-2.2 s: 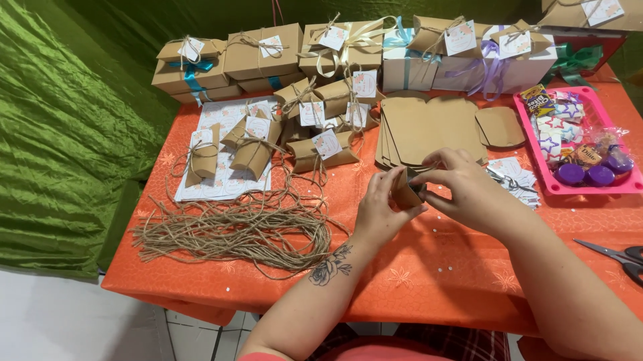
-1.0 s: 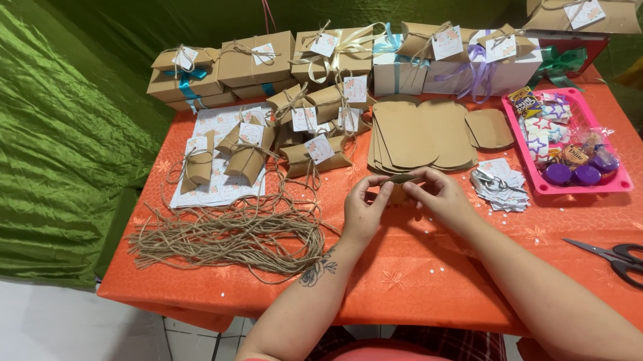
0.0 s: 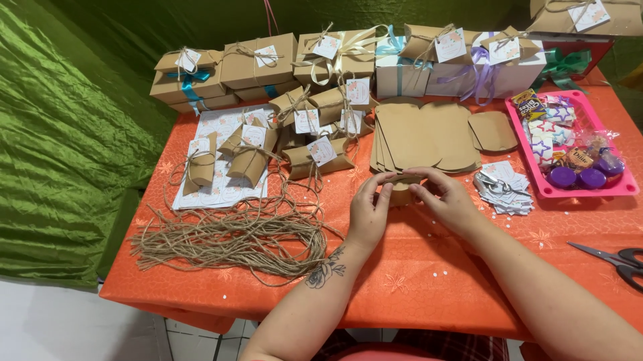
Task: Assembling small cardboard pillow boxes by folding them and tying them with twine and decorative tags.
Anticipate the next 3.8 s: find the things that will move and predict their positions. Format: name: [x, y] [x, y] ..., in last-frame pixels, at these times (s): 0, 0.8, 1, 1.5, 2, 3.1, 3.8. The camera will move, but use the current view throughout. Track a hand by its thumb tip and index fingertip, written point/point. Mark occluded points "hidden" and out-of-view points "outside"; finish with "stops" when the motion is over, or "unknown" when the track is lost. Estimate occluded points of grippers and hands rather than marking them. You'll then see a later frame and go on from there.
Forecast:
small kraft pillow box: [401, 189] [404, 194] [415, 214] stops
length of jute twine: hidden hidden hidden hidden hidden [287, 200] [312, 191]
left hand: [388, 183]/[395, 174] [407, 202]/[393, 168] [407, 200]/[401, 182] [282, 194]/[277, 179] [278, 249]/[284, 245] [283, 184]/[282, 191] [321, 177]/[340, 151]
right hand: [413, 186]/[406, 170] [417, 196]/[415, 187] [440, 208]/[433, 202] [436, 195]/[435, 190] [438, 191]/[435, 192] [440, 191]/[435, 192] [416, 187]/[413, 172]

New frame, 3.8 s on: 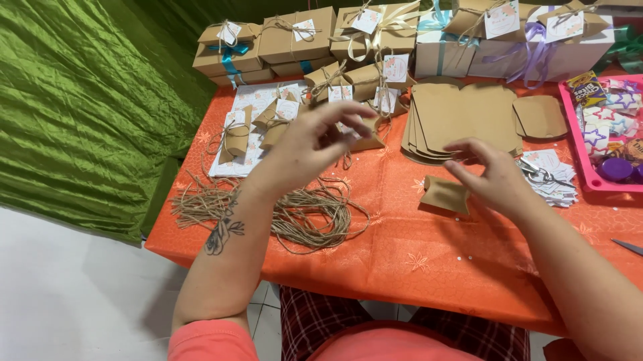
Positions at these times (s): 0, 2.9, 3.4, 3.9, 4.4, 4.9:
small kraft pillow box: [445, 196] [445, 196] [445, 196] [458, 194] [472, 190] [443, 197]
length of jute twine: [342, 160] [476, 163] [463, 228] [477, 232] [433, 196] [419, 195]
left hand: [352, 145]/[373, 119] [308, 159]/[309, 158] [351, 205]/[345, 185] [421, 216]/[416, 208] [409, 193]/[408, 192] [412, 193]/[413, 191]
right hand: [448, 166]/[446, 151] outside [580, 205]/[599, 202] [465, 218]/[465, 183] [478, 217]/[479, 177] [454, 219]/[450, 185]

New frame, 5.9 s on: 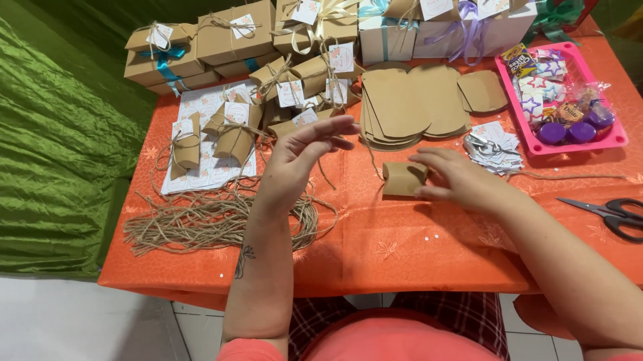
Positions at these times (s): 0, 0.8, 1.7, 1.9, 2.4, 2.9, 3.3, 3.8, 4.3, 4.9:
length of jute twine: [379, 174] [434, 174] [434, 176] [436, 177] [431, 174] [425, 165] [431, 162] [418, 168] [422, 164] [423, 171]
left hand: [329, 142]/[352, 118] [350, 141]/[364, 146] [392, 188]/[410, 183] [398, 190]/[413, 202] [408, 85]/[426, 89] [433, 60]/[463, 77] [448, 73]/[478, 97] [413, 37]/[441, 60] [403, 43]/[433, 66] [394, 50]/[425, 74]
right hand: [418, 192]/[413, 161] [558, 168]/[560, 168] [412, 216]/[405, 208] [414, 217]/[407, 212] [399, 231]/[390, 207] [400, 192]/[388, 181] [408, 189]/[399, 168] [441, 179]/[439, 172] [416, 197]/[413, 176] [412, 190]/[418, 157]

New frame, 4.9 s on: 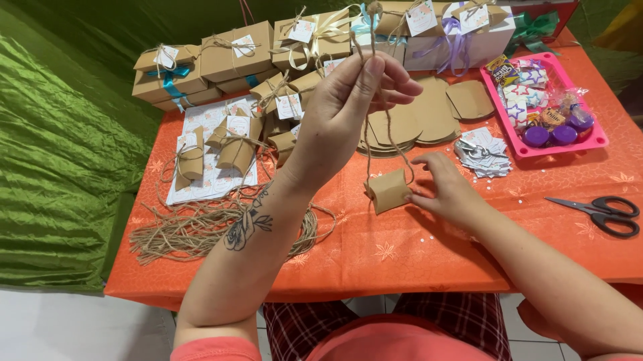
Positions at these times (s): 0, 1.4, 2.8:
small kraft pillow box: [389, 191] [387, 191] [400, 201]
length of jute twine: [410, 172] [392, 205] [398, 199]
left hand: [374, 65]/[404, 85] [327, 198]/[299, 167] [378, 204]/[375, 201]
right hand: [406, 196]/[411, 164] [466, 186]/[471, 181] [419, 192]/[414, 188]

